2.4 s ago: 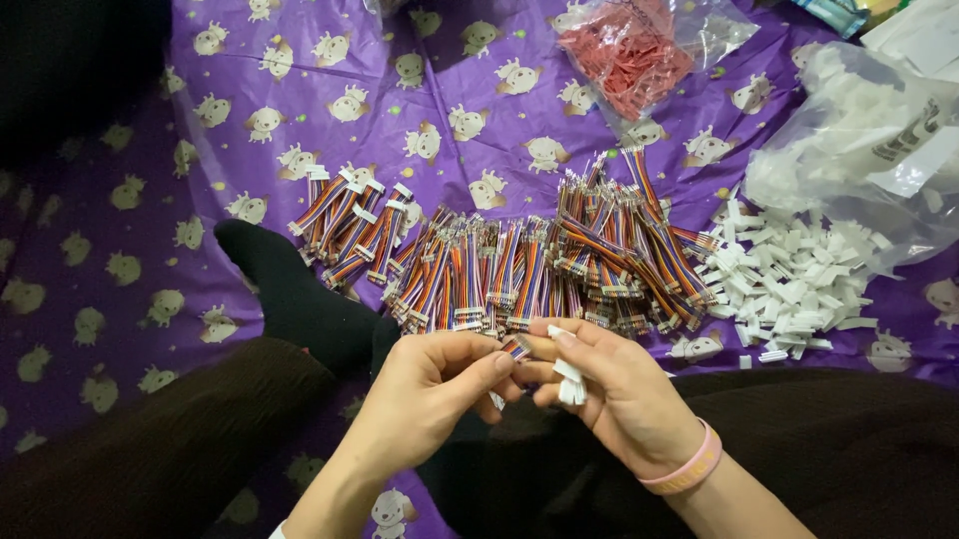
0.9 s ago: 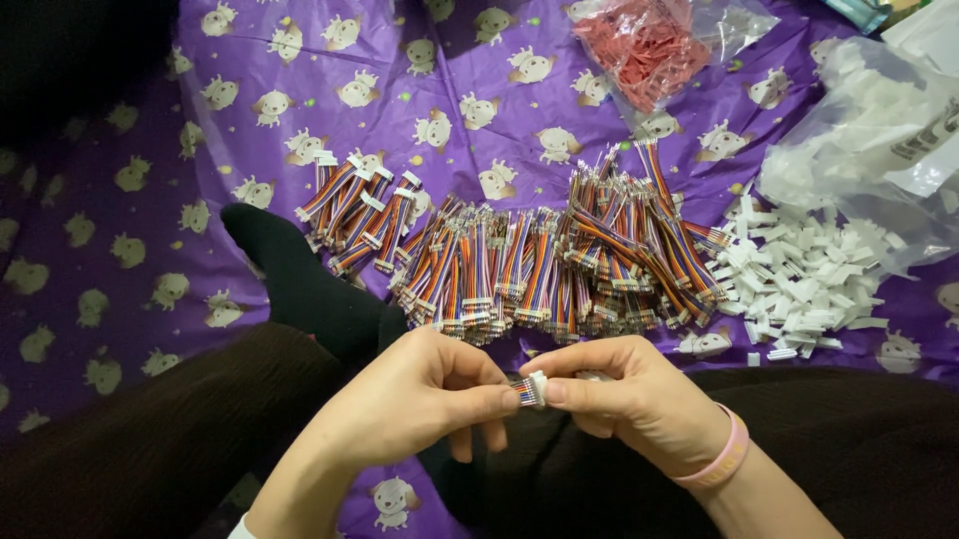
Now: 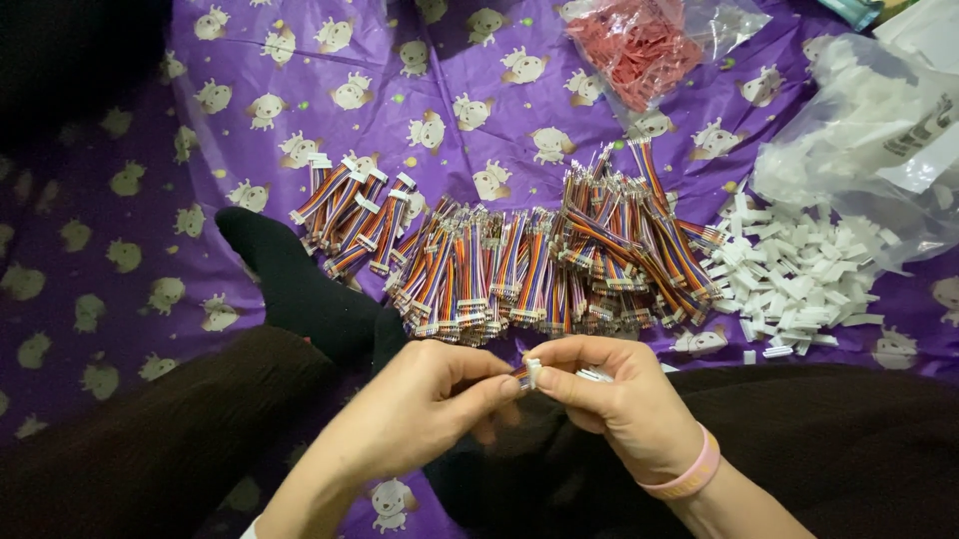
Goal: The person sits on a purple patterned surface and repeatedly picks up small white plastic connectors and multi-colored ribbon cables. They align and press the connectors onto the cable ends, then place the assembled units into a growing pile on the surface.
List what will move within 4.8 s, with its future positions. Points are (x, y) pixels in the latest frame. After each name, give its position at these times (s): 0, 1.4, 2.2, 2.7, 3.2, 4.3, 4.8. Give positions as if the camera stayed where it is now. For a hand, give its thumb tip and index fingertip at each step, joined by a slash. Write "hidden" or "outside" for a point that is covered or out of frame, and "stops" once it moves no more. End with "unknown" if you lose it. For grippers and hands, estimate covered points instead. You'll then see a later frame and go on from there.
multi-colored ribbon cable: (518, 382) (514, 377) (516, 373) (332, 218) stops
multi-colored ribbon cable: hidden hidden hidden (536, 285) (548, 301) (529, 417) (532, 427)
small white plastic connector: (533, 373) (529, 375) (529, 370) (329, 183) stops
left hand: (523, 386)/(511, 428) (524, 387)/(497, 426) (519, 380)/(506, 408) (480, 290)/(447, 300) (530, 332)/(514, 356) (572, 382)/(587, 398) (578, 384)/(592, 406)
right hand: (534, 375)/(526, 365) (528, 376)/(521, 368) (529, 374)/(522, 368) (569, 330)/(543, 333) (540, 352)/(535, 364) (554, 347)/(536, 345) (557, 349)/(539, 364)

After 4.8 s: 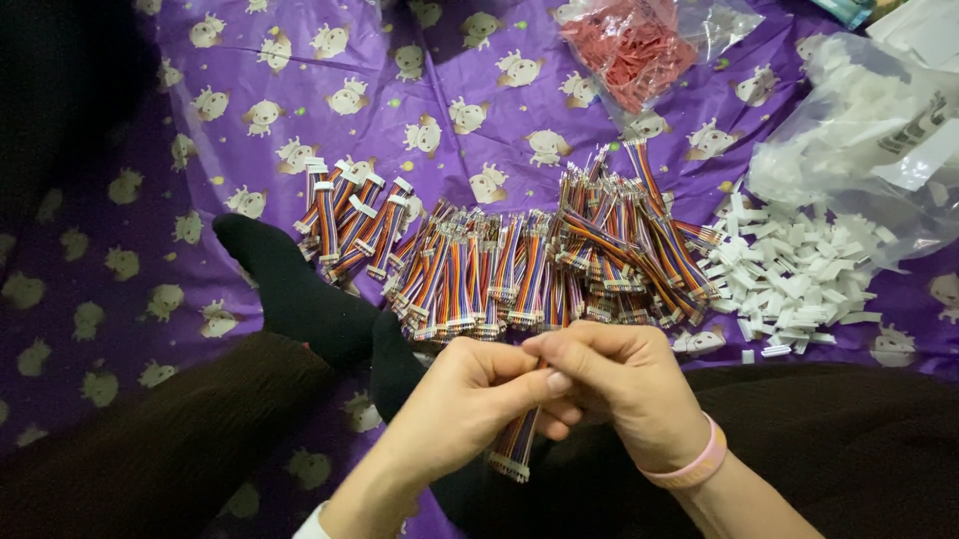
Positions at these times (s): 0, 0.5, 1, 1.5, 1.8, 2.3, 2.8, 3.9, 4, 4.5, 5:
multi-colored ribbon cable: (521, 425) (547, 366) (485, 395) (477, 406) (485, 404) (484, 402) (496, 397) (506, 388) (505, 387) (494, 393) (509, 385)
small white plastic connector: hidden hidden (548, 339) (530, 384) (526, 385) (524, 382) (523, 382) (523, 380) (520, 380) (528, 379) (533, 370)
handful of white plastic connectors: hidden (593, 378) (566, 379) hidden hidden hidden hidden (569, 382) (568, 383) (572, 381) (576, 379)
left hand: (567, 382)/(581, 404) (544, 348)/(557, 364) (524, 379)/(544, 382) (518, 404)/(516, 431) (513, 402)/(507, 435) (510, 397)/(498, 434) (514, 400)/(498, 434) (518, 396)/(492, 431) (511, 394)/(490, 436) (503, 370)/(487, 426) (522, 403)/(497, 439)
right hand: (545, 348)/(528, 363) (568, 314)/(533, 308) (549, 341)/(530, 326) (533, 384)/(511, 375) (529, 388)/(509, 375) (528, 387)/(511, 374) (528, 387)/(511, 374) (521, 383)/(516, 371) (518, 385)/(511, 373) (528, 382)/(518, 365) (533, 369)/(526, 361)

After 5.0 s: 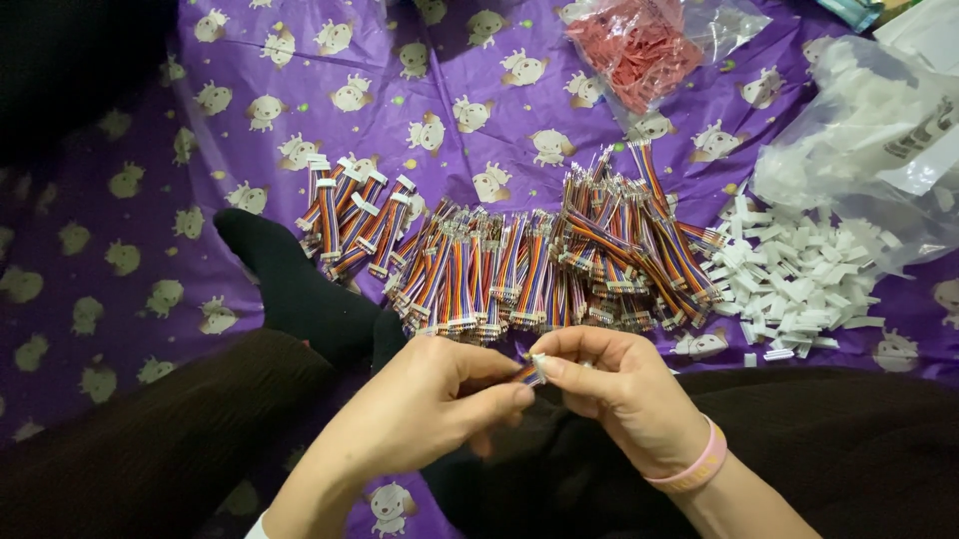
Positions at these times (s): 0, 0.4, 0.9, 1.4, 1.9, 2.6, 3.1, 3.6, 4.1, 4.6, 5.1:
multi-colored ribbon cable: (517, 379) (517, 379) (520, 376) (521, 373) (510, 371) (325, 222) stops
multi-colored ribbon cable: hidden hidden hidden hidden hidden hidden hidden hidden (489, 275) (515, 301) (498, 334)
small white plastic connector: (539, 365) (533, 369) (535, 369) (536, 368) (534, 364) (339, 188) stops
left hand: (531, 396)/(506, 432) (523, 382)/(492, 433) (530, 387)/(507, 437) (524, 377)/(490, 408) (509, 374)/(479, 411) (469, 319)/(438, 328) (480, 312)/(450, 323) (494, 302)/(479, 322) (497, 286)/(483, 308) (539, 335)/(554, 338) (491, 297)/(520, 290)
right hand: (540, 364)/(532, 356) (535, 373)/(527, 360) (535, 373)/(529, 359) (534, 371)/(525, 358) (536, 363)/(527, 353) (564, 330)/(546, 325) (535, 346)/(516, 343) (538, 347)/(517, 328) (544, 343)/(532, 313) (532, 354)/(537, 386) (514, 383)/(518, 402)

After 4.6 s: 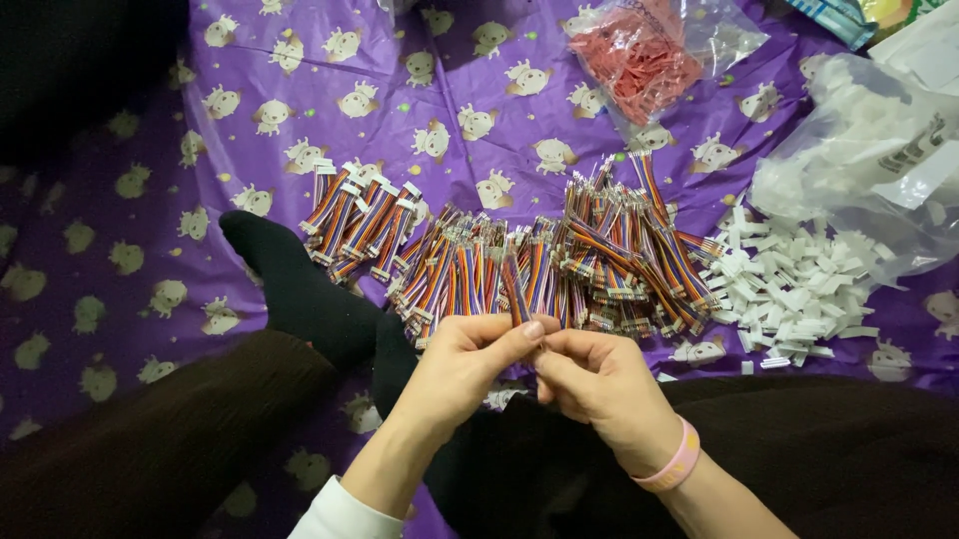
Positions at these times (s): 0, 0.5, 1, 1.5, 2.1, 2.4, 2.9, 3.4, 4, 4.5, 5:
multi-colored ribbon cable: (517, 299) (500, 331) (519, 403) (544, 371) (511, 372) (515, 370) (515, 413) (508, 399) (508, 394) stops
small white plastic connector: hidden hidden hidden hidden (556, 329) (537, 339) (529, 408) (531, 392) (529, 386) stops
handful of white plastic connectors: hidden hidden hidden hidden (580, 374) (587, 396) (588, 405) stops
left hand: (540, 332)/(554, 336) (494, 294)/(522, 289) (560, 361)/(580, 376) (562, 354)/(572, 377) (521, 368)/(529, 389) (517, 378)/(532, 389) (520, 425)/(520, 445) (516, 408)/(516, 433) (512, 403)/(507, 434) (512, 398)/(505, 429) (517, 396)/(501, 431)
right hand: (532, 351)/(537, 382) (515, 379)/(519, 397) (565, 323)/(533, 339) (560, 326)/(554, 341) (556, 346)/(536, 322) (539, 353)/(518, 354) (526, 413)/(511, 414) (533, 383)/(517, 384) (534, 393)/(512, 382) (534, 389)/(515, 376) (532, 386)/(516, 373)

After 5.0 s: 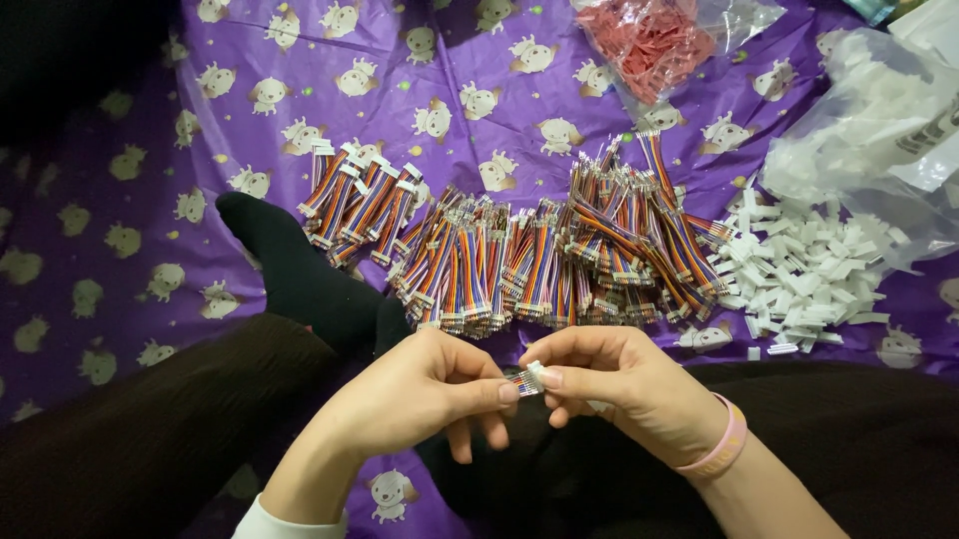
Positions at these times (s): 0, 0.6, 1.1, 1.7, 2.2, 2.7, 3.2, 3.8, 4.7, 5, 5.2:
left hand: (524, 392)/(507, 427) (524, 389)/(505, 425) (518, 392)/(507, 422) (524, 392)/(511, 423) (529, 387)/(519, 423) (512, 362)/(507, 408) (512, 376)/(506, 417) (523, 376)/(496, 428) (518, 386)/(488, 425) (519, 385)/(487, 419) (521, 375)/(503, 413)

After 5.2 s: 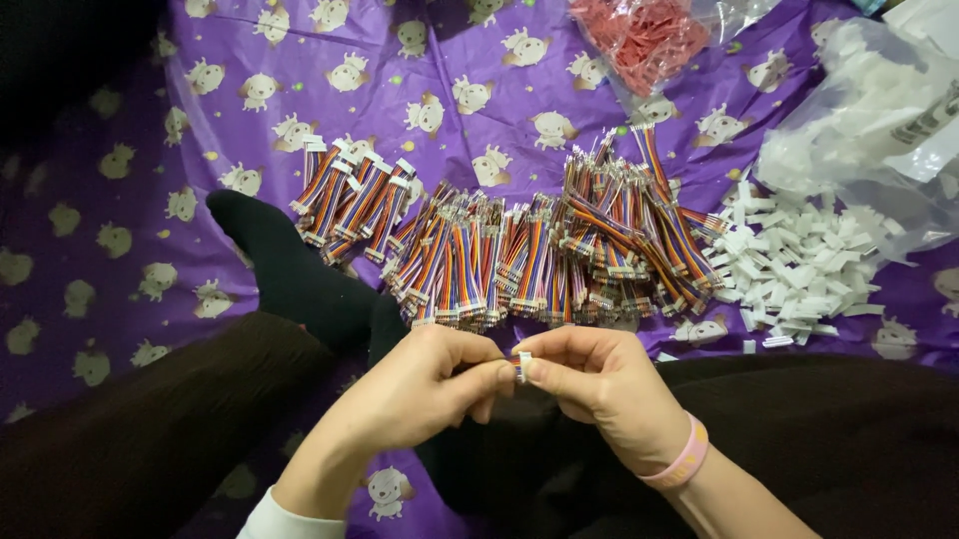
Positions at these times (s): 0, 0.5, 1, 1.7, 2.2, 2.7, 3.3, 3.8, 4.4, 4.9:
multi-colored ribbon cable: (511, 370) (367, 199) (354, 189) stops
multi-colored ribbon cable: hidden hidden (537, 269) (535, 286) (523, 314) (531, 389) (555, 362) (524, 353) (529, 372) (518, 388)
small white plastic connector: (524, 367) (442, 258) (360, 149) stops
small white plastic connector: hidden hidden hidden hidden hidden hidden hidden (563, 332) (546, 367) (541, 377)
left hand: (515, 370)/(498, 409) (445, 232)/(436, 227) (528, 277)/(488, 321) (565, 322)/(579, 312) (528, 289)/(551, 290) (567, 362)/(587, 368) (572, 345)/(575, 381) (536, 363)/(548, 377) (537, 385)/(557, 401) (524, 395)/(517, 426)
right hand: (523, 368)/(516, 357) (497, 407)/(497, 434) (550, 322)/(533, 308) (559, 342)/(551, 349) (536, 356)/(549, 385) (581, 315)/(544, 323) (571, 315)/(559, 337) (559, 351)/(534, 315) (547, 371)/(527, 345) (548, 384)/(526, 364)

